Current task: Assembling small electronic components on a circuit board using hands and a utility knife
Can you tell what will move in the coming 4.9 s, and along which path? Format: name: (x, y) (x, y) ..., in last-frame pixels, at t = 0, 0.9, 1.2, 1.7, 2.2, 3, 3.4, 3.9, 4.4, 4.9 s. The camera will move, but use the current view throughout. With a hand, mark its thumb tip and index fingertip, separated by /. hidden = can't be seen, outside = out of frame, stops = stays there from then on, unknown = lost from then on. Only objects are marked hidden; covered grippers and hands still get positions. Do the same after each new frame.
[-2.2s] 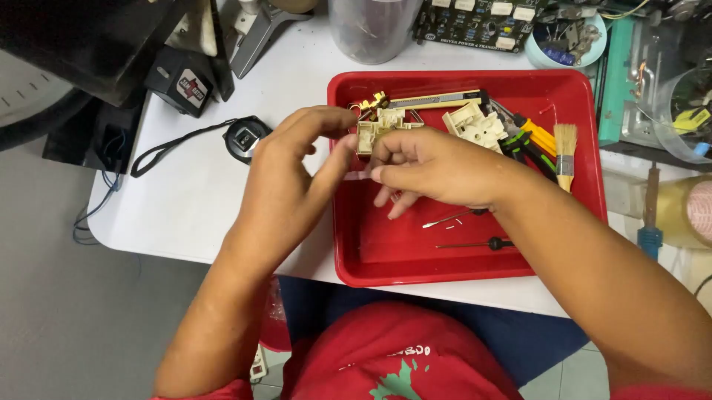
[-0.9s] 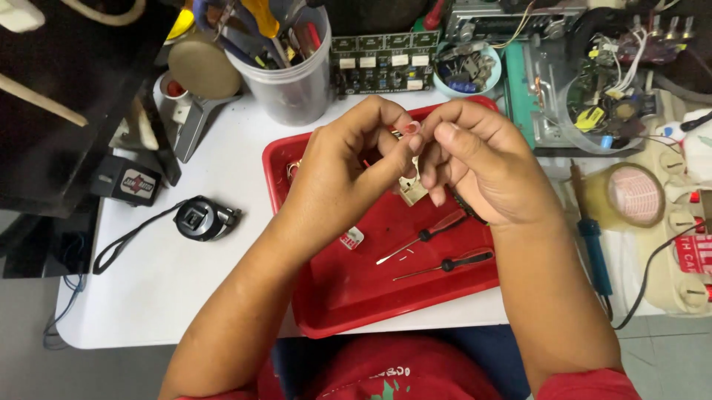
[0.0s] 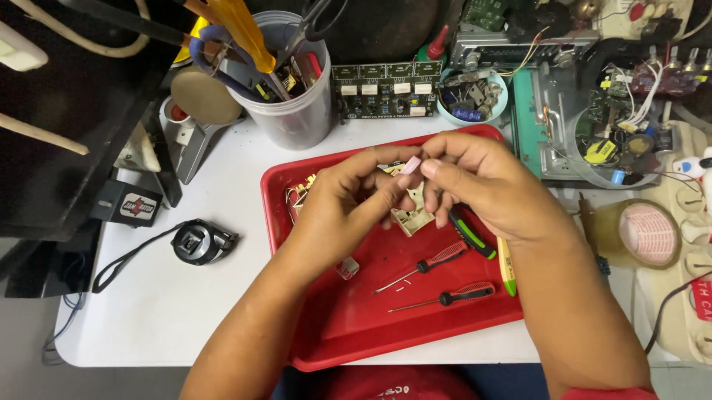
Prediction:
small pink tape strip: (411, 166) (413, 167) (422, 155) (400, 167) (395, 170) (393, 166) stops
left hand: (409, 181)/(421, 156) (414, 191)/(414, 157) (382, 162)/(393, 160) (391, 173)/(391, 170) (383, 175)/(383, 182) (381, 168)/(385, 178) (388, 170)/(389, 180) (384, 174)/(390, 177) (384, 167)/(386, 177) (373, 155)/(378, 171)
right hand: (423, 170)/(411, 173) (424, 157)/(427, 150) (439, 146)/(443, 142) (406, 169)/(408, 162) (398, 179)/(402, 168) (403, 169)/(402, 163) (404, 165)/(405, 165) (403, 172)/(402, 168) (406, 167)/(398, 167) (411, 169)/(409, 156)

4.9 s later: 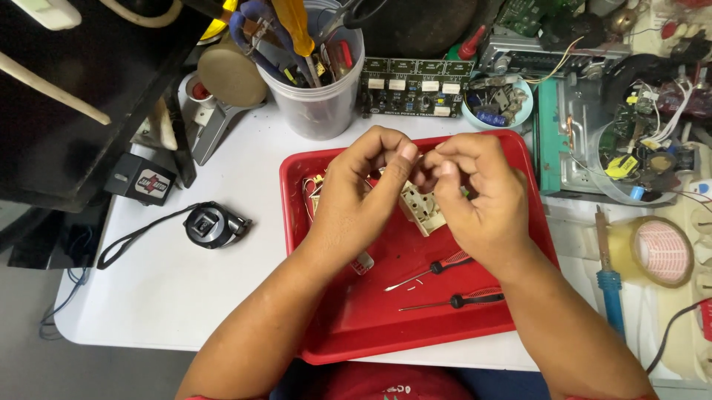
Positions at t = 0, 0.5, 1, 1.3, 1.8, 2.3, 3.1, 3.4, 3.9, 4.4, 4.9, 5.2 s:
small pink tape strip: (425, 159) (425, 160) (431, 165) (427, 165) (425, 173) (427, 167) (423, 170) (424, 166) (426, 160) (421, 191) hidden hidden
left hand: (412, 149)/(414, 166) (420, 154)/(418, 166) (428, 163)/(422, 175) (422, 157)/(428, 176) (415, 172)/(422, 173) (424, 167)/(422, 174) (415, 167)/(429, 168) (411, 156)/(420, 161) (421, 155)/(423, 161) (428, 160)/(428, 166) (423, 155)/(428, 180) (431, 167)/(430, 174)
right hand: (443, 167)/(442, 154) (433, 162)/(429, 159) (433, 164)/(435, 166) (434, 164)/(439, 165) (433, 168)/(433, 167) (432, 168)/(436, 162) (433, 161)/(425, 164) (442, 162)/(425, 158) (432, 164)/(430, 157) (429, 167)/(431, 162) (436, 171)/(436, 167) (436, 166)/(434, 168)

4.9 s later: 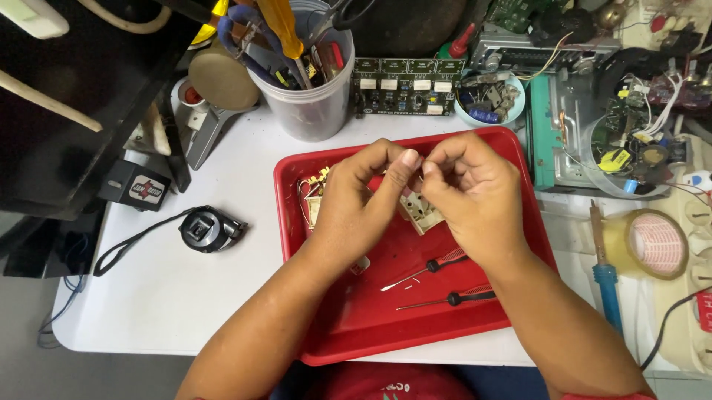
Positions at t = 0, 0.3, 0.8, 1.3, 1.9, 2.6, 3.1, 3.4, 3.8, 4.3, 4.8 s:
left hand: (414, 154)/(419, 179) (423, 165)/(422, 172) (409, 162)/(413, 166) (418, 157)/(420, 164) (418, 159)/(419, 176) (416, 156)/(418, 166) (418, 160)/(408, 177) (414, 154)/(417, 178) (418, 167)/(426, 161) (418, 159)/(426, 168) (414, 169)/(419, 167)

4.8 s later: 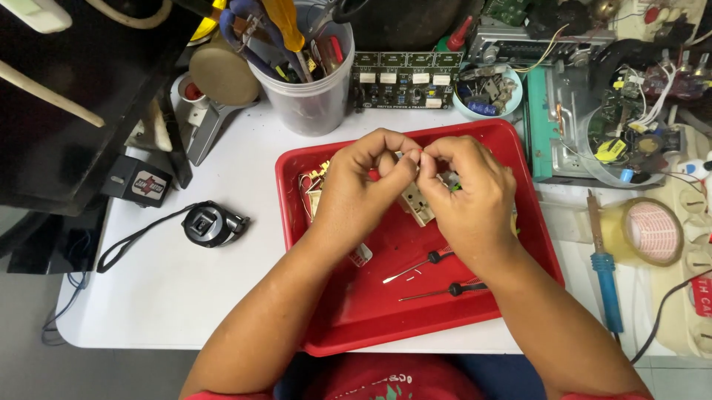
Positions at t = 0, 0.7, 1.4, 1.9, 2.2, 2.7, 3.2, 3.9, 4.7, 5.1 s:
small pink tape strip: hidden hidden (426, 167) (418, 179) (421, 174) (415, 175) (426, 181) (442, 163) (441, 172) (438, 169)
left hand: (415, 160)/(419, 157) (419, 159)/(424, 158) (422, 159)/(429, 163) (426, 151)/(432, 163) (420, 153)/(434, 156) (414, 144)/(432, 139) (425, 154)/(436, 146) (440, 174)/(441, 148) (438, 182)/(434, 158) (442, 176)/(450, 162)
right hand: (428, 153)/(429, 154) (430, 159)/(431, 153) (425, 158)/(424, 162) (430, 172)/(428, 156) (458, 152)/(443, 144) (445, 164)/(429, 161) (429, 180)/(428, 172) (459, 167)/(447, 153) (447, 172)/(445, 169) (467, 157)/(459, 153)

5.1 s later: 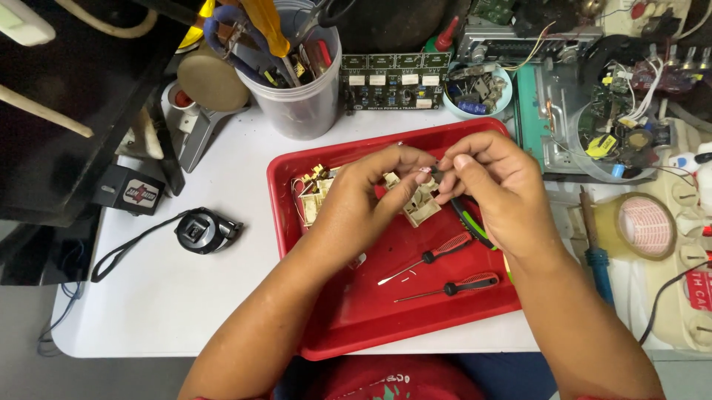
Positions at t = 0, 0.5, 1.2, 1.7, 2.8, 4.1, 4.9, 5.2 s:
small pink tape strip: (425, 171) (425, 171) (432, 177) (428, 176) (440, 176) (434, 177) (428, 176) (437, 179)
left hand: (430, 178)/(437, 163) (421, 178)/(432, 136) (420, 174)/(409, 149) (420, 176)/(412, 155) (434, 189)/(444, 173) (437, 188)/(449, 170) (422, 184)/(433, 140) (430, 180)/(421, 131)
right hand: (456, 157)/(448, 154) (435, 174)/(431, 152) (436, 182)/(426, 165) (435, 185)/(439, 170) (449, 171)/(447, 173) (445, 168)/(442, 164) (446, 180)/(437, 162) (452, 172)/(427, 174)

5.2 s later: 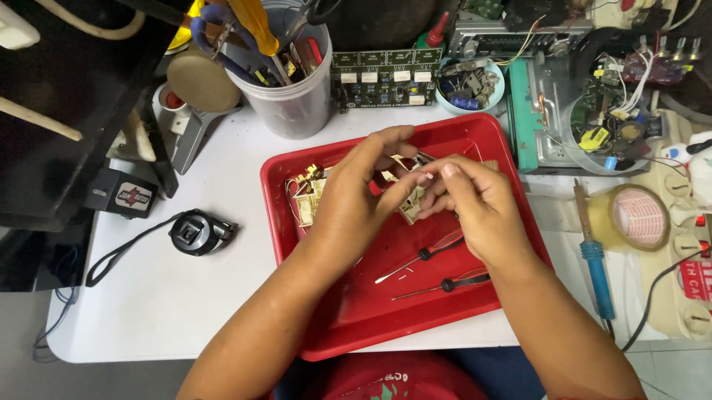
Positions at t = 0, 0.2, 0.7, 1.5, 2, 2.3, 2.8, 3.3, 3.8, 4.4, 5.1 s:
left hand: (422, 177)/(412, 128) (417, 175)/(411, 142) (421, 182)/(421, 171) (432, 183)/(437, 171) (428, 180)/(429, 162) (431, 184)/(428, 168) (424, 180)/(417, 162) (425, 176)/(416, 159) (428, 179)/(419, 161) stops
right hand: (444, 168)/(420, 171) (436, 175)/(415, 167) (429, 179)/(427, 170) (441, 175)/(441, 170) (437, 170)/(430, 167) (437, 173)/(435, 167) (434, 167)/(434, 170) (432, 171)/(429, 166) (434, 169)/(433, 165) (436, 168)/(436, 169) (432, 171)/(432, 164)

